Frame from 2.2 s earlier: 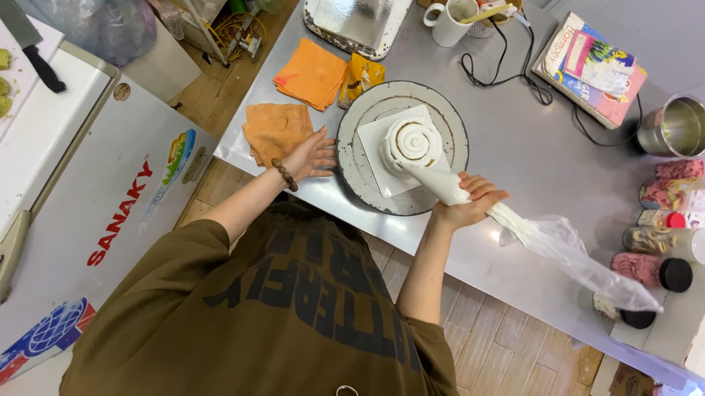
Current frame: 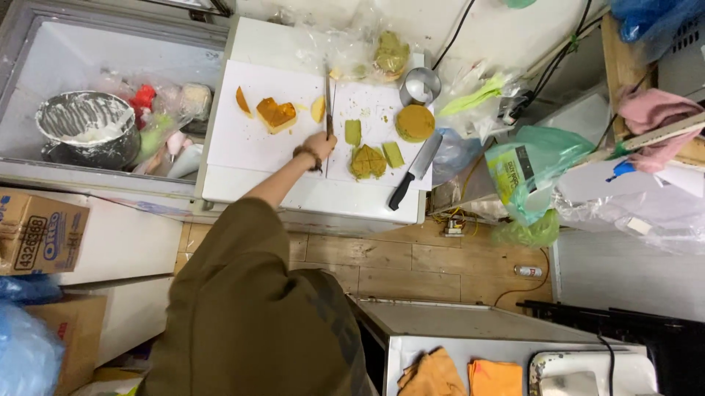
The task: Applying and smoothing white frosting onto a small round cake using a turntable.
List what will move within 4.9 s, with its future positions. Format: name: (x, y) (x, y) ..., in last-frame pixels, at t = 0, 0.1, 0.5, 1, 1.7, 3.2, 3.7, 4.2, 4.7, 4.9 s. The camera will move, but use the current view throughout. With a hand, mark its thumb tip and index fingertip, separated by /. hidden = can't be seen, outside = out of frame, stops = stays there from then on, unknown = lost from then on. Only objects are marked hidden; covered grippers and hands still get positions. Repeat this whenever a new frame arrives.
long icing spatula with wooden handle: (328, 110) (336, 118) (495, 274) outside outside outside outside outside stops
left hand: (336, 137)/(331, 150) (340, 149)/(341, 165) (416, 293)/(404, 300) outside outside outside outside outside outside outside

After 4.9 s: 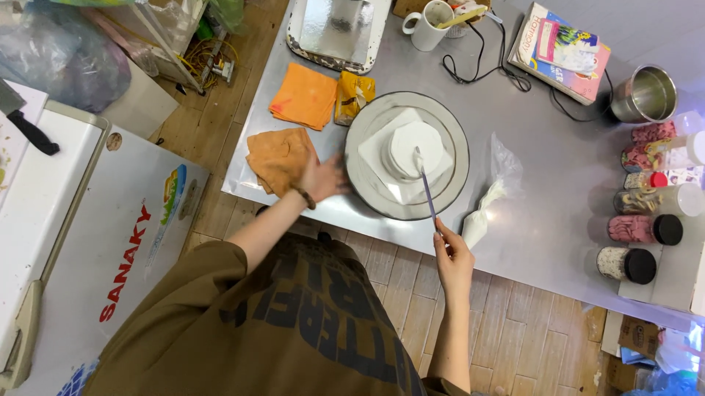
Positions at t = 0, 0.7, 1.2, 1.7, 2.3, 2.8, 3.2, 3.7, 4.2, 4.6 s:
long icing spatula with wooden handle: (430, 201) (455, 189) (447, 137) (438, 131) (435, 125) (442, 141) (438, 128) (435, 125) (433, 138) (431, 139)
left hand: (301, 145)/(344, 148) (349, 171)/(375, 173) (326, 163)/(355, 164) (325, 166)/(357, 169) (383, 185)/(359, 168) (376, 171)/(354, 145) (390, 202)/(355, 178) (381, 192)/(359, 173) stops
right hand: (437, 235)/(440, 222) (471, 220)/(466, 197) (438, 149)/(442, 154) (429, 142)/(434, 149) (430, 134)/(433, 141) (431, 151)/(434, 158) (429, 136)/(435, 146) (427, 135)/(431, 142) (422, 149)/(428, 153) (422, 155)/(425, 158)

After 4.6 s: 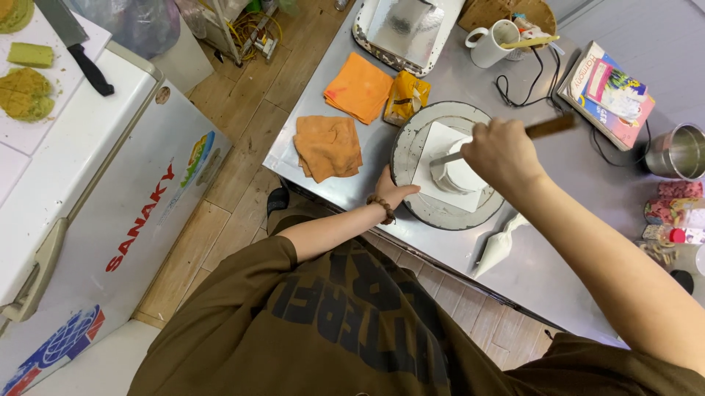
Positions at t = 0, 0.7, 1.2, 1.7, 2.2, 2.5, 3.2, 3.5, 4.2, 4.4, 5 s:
long icing spatula with wooden handle: (499, 144) (508, 134) (500, 138) (504, 148) (507, 133) (508, 146) (510, 130) (511, 143) (512, 151) (514, 138) (510, 145)
left hand: (419, 187)/(400, 163) (426, 190)/(407, 174) (421, 185)/(398, 167) (414, 158)/(392, 142) (423, 185)/(399, 168) (419, 172)/(399, 155) (435, 200)/(417, 180) (434, 197)/(413, 178) (418, 162)/(392, 142) (415, 158)/(381, 146) (415, 179)/(395, 158)
right hand: (486, 158)/(488, 162) (494, 139)/(497, 148) (487, 149)/(489, 154) (486, 160)/(489, 162) (493, 146)/(494, 148) (496, 157)/(496, 161) (497, 145)/(495, 144) (497, 155)/(499, 158) (497, 158)/(496, 163) (496, 147)/(496, 150) (493, 153)/(493, 160)

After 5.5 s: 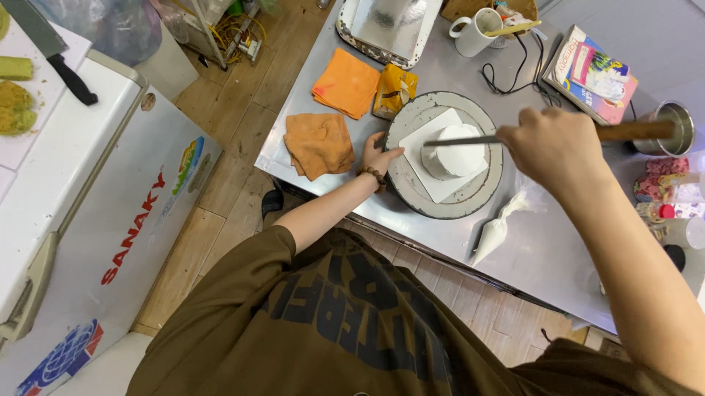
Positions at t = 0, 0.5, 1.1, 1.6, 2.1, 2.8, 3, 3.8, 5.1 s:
long icing spatula with wooden handle: (529, 136) (505, 154) (486, 125) (488, 110) (488, 115) (505, 134) (501, 126) (492, 128) (500, 135)
left hand: (402, 149)/(384, 133) (403, 137)/(386, 122) (417, 184)/(401, 164) (424, 194)/(412, 187) (412, 181)/(402, 171) (403, 148)/(388, 139) (404, 148)/(388, 140) (409, 170)/(393, 156) (410, 156)/(385, 132)
right hand: (511, 138)/(505, 138) (492, 161)/(491, 162) (471, 138)/(474, 140) (479, 119)/(483, 128) (475, 130)/(477, 133) (482, 142)/(485, 146) (482, 140)/(483, 143) (476, 138)/(478, 143) (486, 146)/(487, 150)

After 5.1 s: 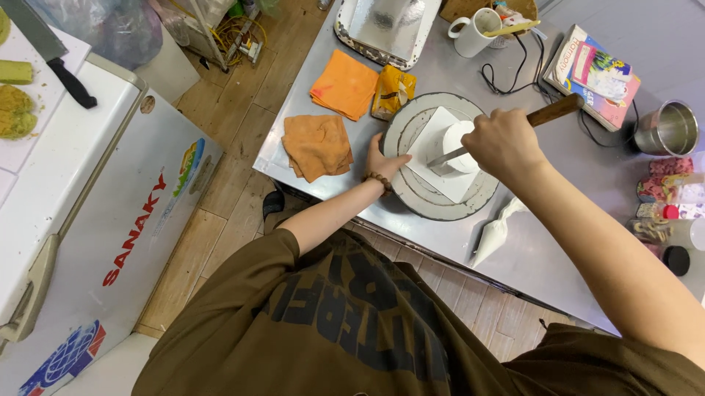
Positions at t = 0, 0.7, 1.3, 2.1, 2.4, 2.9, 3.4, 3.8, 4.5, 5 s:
long icing spatula with wooden handle: (499, 135) (493, 121) (495, 136) (492, 140) (492, 146) (493, 141) (501, 143) (502, 144) (501, 151) (495, 150)
left hand: (409, 156)/(385, 133) (417, 233)/(430, 206) (408, 201)/(407, 178) (409, 226)/(412, 194) (405, 205)/(405, 174) (409, 224)/(416, 195) (417, 189)/(411, 154) (413, 201)/(414, 166) (412, 197)/(412, 163) (406, 217)/(412, 190)
right hand: (485, 146)/(486, 150) (478, 136)/(479, 138) (484, 145)/(485, 154) (476, 148)/(479, 154) (478, 157)/(478, 160) (478, 152)/(479, 156) (484, 155)/(485, 158) (487, 156)/(485, 159) (484, 161)/(484, 163) (478, 162)/(479, 164)

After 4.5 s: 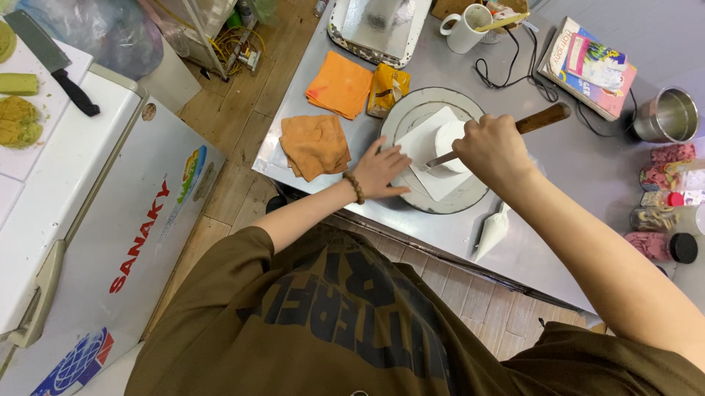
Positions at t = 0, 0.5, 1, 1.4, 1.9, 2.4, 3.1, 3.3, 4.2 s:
long icing spatula with wooden handle: (492, 140) (487, 139) (486, 140) (487, 137) (494, 142) (492, 147) (499, 106) (485, 104) (484, 121)
left hand: (410, 191)/(409, 158) (405, 212)/(409, 185) (404, 201)/(407, 172) (405, 186)/(405, 151) (407, 190)/(409, 156) (405, 197)/(410, 167) (404, 192)/(401, 160) (402, 200)/(399, 174) (403, 203)/(400, 176)
right hand: (477, 150)/(477, 153) (470, 151)/(472, 154) (473, 152)/(473, 154) (476, 151)/(476, 154) (482, 154)/(481, 157) (476, 160)/(475, 161) (478, 112)/(475, 117) (472, 111)/(475, 116) (467, 129)/(467, 137)

